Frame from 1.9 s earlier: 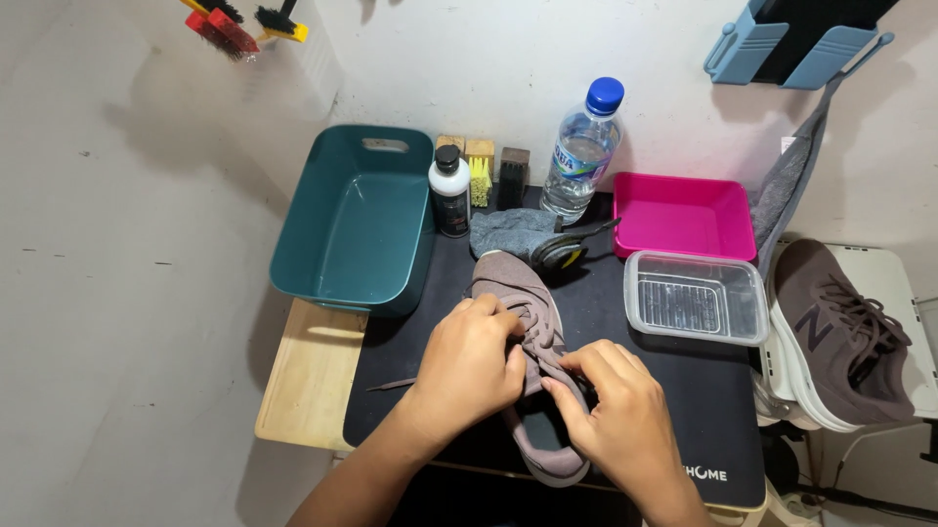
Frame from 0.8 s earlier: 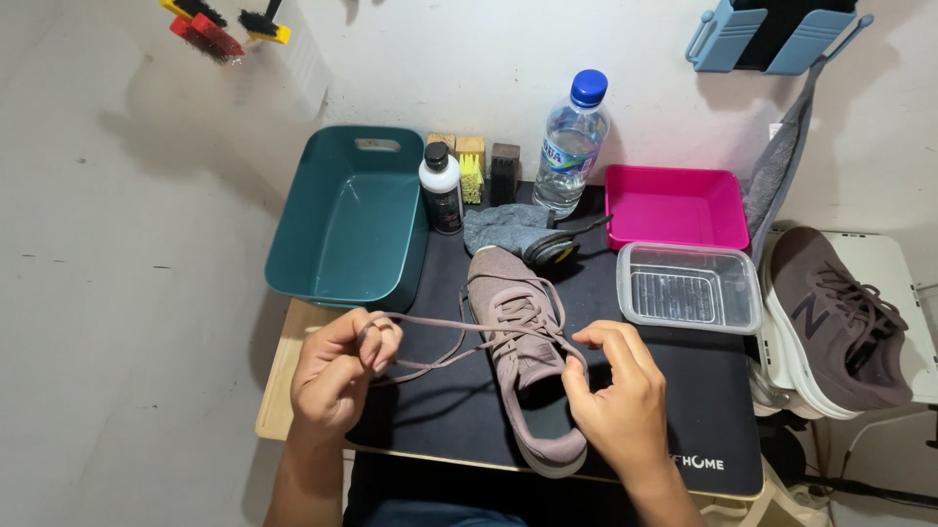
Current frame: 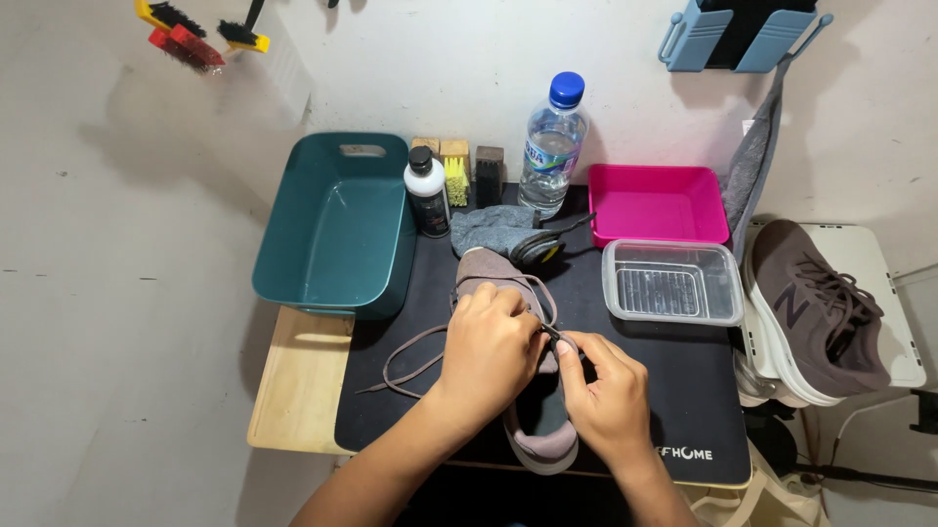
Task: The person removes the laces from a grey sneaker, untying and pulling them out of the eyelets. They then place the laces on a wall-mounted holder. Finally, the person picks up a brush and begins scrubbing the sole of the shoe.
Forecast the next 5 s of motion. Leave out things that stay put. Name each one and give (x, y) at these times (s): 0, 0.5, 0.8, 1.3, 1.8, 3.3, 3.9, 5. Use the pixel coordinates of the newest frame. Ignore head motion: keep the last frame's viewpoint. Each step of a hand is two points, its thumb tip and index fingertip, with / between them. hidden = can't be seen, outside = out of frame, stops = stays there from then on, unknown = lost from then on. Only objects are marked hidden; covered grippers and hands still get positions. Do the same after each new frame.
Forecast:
grey shoelace: (533, 316) (506, 317) (526, 314) (526, 314) (493, 317) (512, 320) (501, 324) (501, 323)
left hand: (544, 333)/(524, 333) (489, 331)/(486, 340) (518, 338)/(521, 324) (537, 332)/(520, 344) (439, 327)/(442, 328) (518, 394)/(517, 391) (453, 345)/(442, 311) (457, 368)/(458, 379)

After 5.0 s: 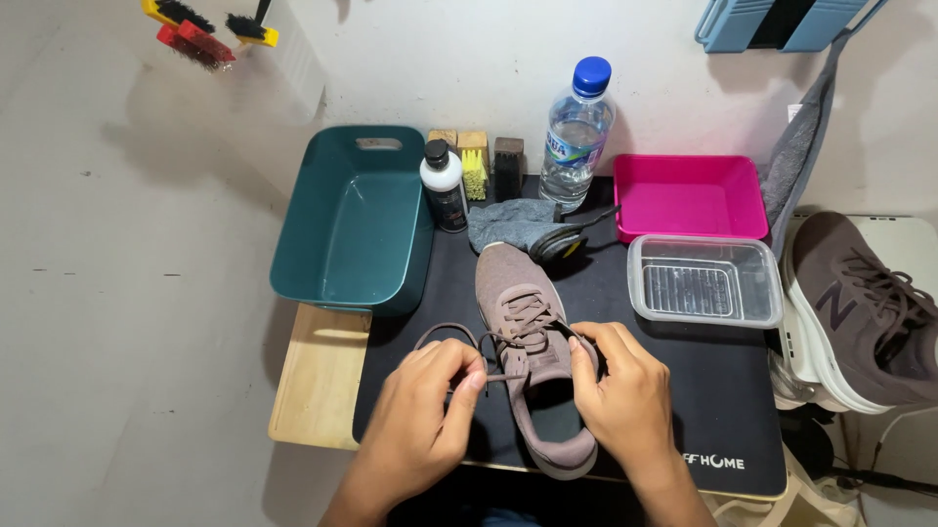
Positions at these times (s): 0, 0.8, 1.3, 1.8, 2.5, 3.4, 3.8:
grey shoelace: (520, 328) (541, 336) (527, 333) (514, 326) stops
left hand: (475, 375)/(476, 386) (502, 356)/(503, 343) (525, 365)/(506, 328) (499, 382)/(500, 346) (494, 381)/(497, 368) stops
right hand: (578, 343)/(572, 332) (716, 439)/(709, 450) (582, 340)/(573, 335) (552, 335)/(549, 335) (548, 309)/(550, 311) (565, 309)/(539, 289) (543, 317)/(538, 309)

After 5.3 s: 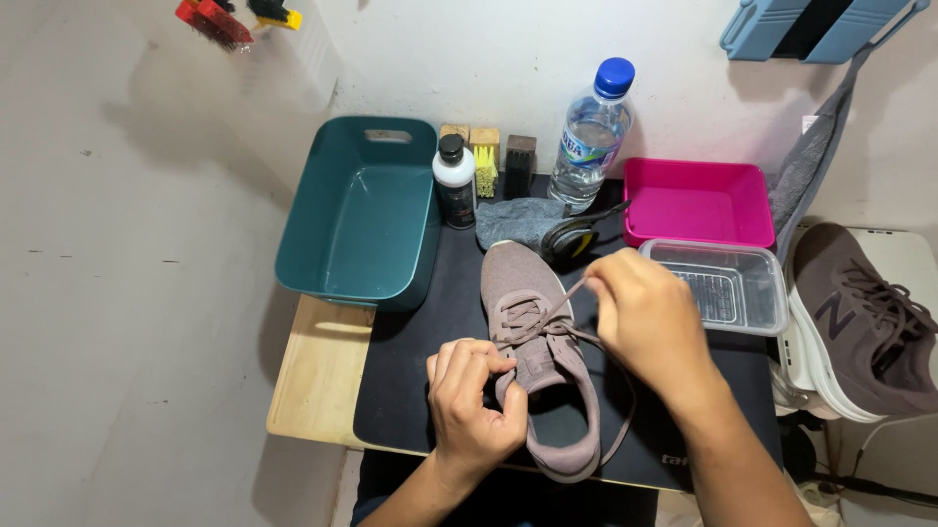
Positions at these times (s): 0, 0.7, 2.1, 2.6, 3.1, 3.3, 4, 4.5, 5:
grey shoelace: (539, 325) (543, 316) (533, 316) (541, 316) (547, 315) (538, 317) (534, 316) (513, 322) (520, 319)
left hand: (501, 384)/(505, 375) (527, 342)/(529, 326) (478, 310)/(481, 313) (513, 312)/(512, 318) (535, 335)/(536, 311) (503, 311)/(500, 318) (510, 320)/(507, 315) (366, 328)/(381, 324) (495, 384)/(463, 324)
right hand: (595, 284)/(592, 284) (561, 360)/(579, 330) (587, 345)/(603, 352) (586, 345)/(599, 349) (583, 344)/(596, 346) (585, 345)/(595, 348) (582, 342)/(593, 346) (585, 342)/(596, 346) (547, 340)/(535, 316)

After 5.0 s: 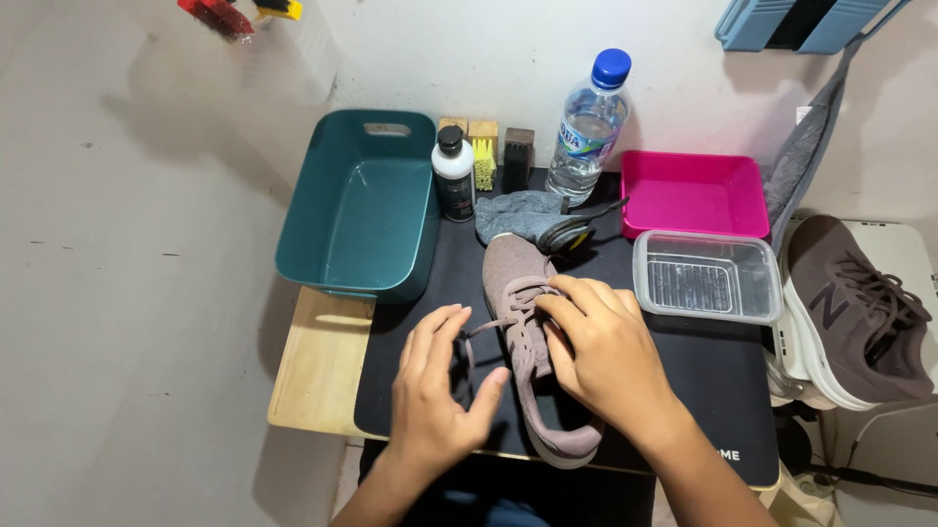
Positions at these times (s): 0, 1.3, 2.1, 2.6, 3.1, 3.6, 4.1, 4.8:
grey shoelace: (522, 307) (543, 306) (554, 303) (583, 304) (539, 301) (594, 300) (559, 308) (569, 308)
left hand: (498, 370)/(466, 312) (506, 365)/(493, 391) (503, 368)/(489, 394) (516, 369)/(500, 389) (511, 365)/(503, 383) (494, 369)/(495, 395) (498, 366)/(480, 379) (534, 315)/(521, 320)
right hand: (549, 328)/(537, 304) (618, 269)/(625, 281) (654, 253)/(657, 254) (791, 229)/(788, 234) (537, 335)/(538, 315) (526, 349)/(532, 349) (634, 352)/(638, 361) (562, 354)/(578, 369)

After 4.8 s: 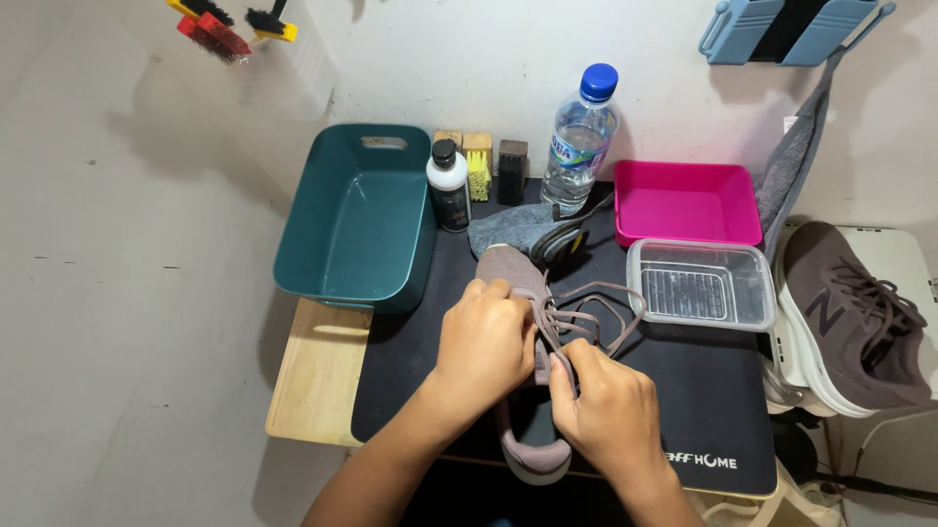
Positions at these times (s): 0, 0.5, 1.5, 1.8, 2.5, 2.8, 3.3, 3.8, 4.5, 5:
grey shoelace: (564, 316) (531, 314) (530, 314) (511, 313) (550, 314) (554, 315) (531, 319) (522, 321) (527, 311) (508, 316)
left hand: (529, 323)/(517, 328) (464, 324)/(462, 331) (425, 312)/(431, 326) (425, 338)/(402, 300) (542, 322)/(528, 330) (541, 326)/(542, 308) (471, 306)/(469, 326) (425, 350)/(425, 323) (468, 348)/(460, 344) (514, 373)/(493, 365)
right hand: (557, 362)/(574, 376) (579, 353)/(584, 367) (581, 343)/(595, 356) (563, 345)/(574, 356) (560, 348)/(569, 360) (561, 350)/(569, 359) (573, 349)/(583, 364) (565, 347)/(573, 364) (569, 346)/(580, 360) (528, 321)/(515, 307)

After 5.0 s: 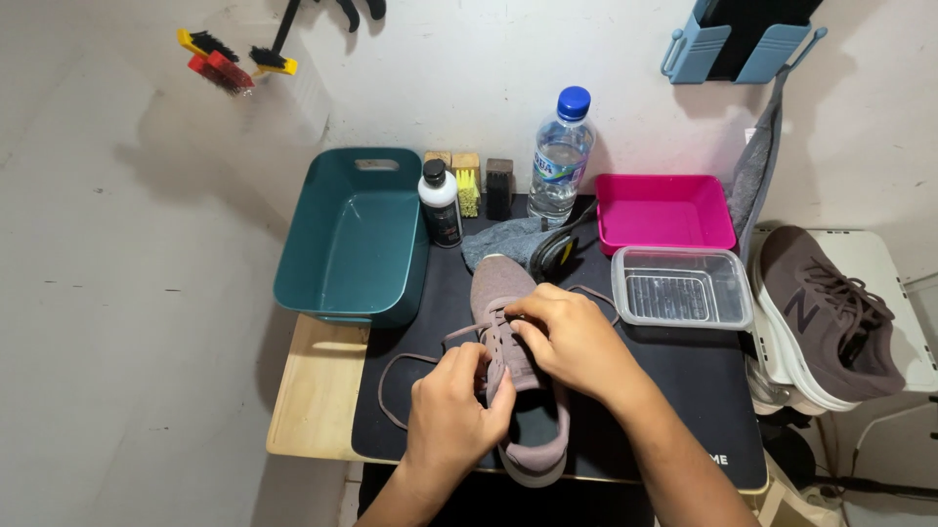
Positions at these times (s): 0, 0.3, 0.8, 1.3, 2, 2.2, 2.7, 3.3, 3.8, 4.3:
grey sneaker: (522, 367) (515, 368) (520, 369) (521, 370) (512, 366) (506, 370) (507, 369) (510, 370) (505, 371) (502, 367)
grey shoelace: (498, 322) (482, 330) (511, 317) (489, 332) (502, 317) (480, 325) (481, 323) (483, 322) (498, 319) (545, 314)
left hand: (506, 375)/(486, 369) (480, 369)/(477, 378) (479, 367)/(473, 378) (481, 371)/(478, 382) (474, 377)/(471, 388) (479, 377)/(476, 389) (468, 373)/(463, 384) (477, 375)/(471, 386) (466, 375)/(460, 388) (464, 374)/(458, 388)
right hand: (518, 325)/(505, 314) (508, 333)/(510, 332) (562, 307)/(563, 293) (500, 329)/(514, 334) (538, 309)/(530, 285) (490, 345)/(493, 335) (495, 320)/(508, 322) (499, 336)/(489, 319) (536, 296)/(544, 298) (605, 267)/(611, 272)

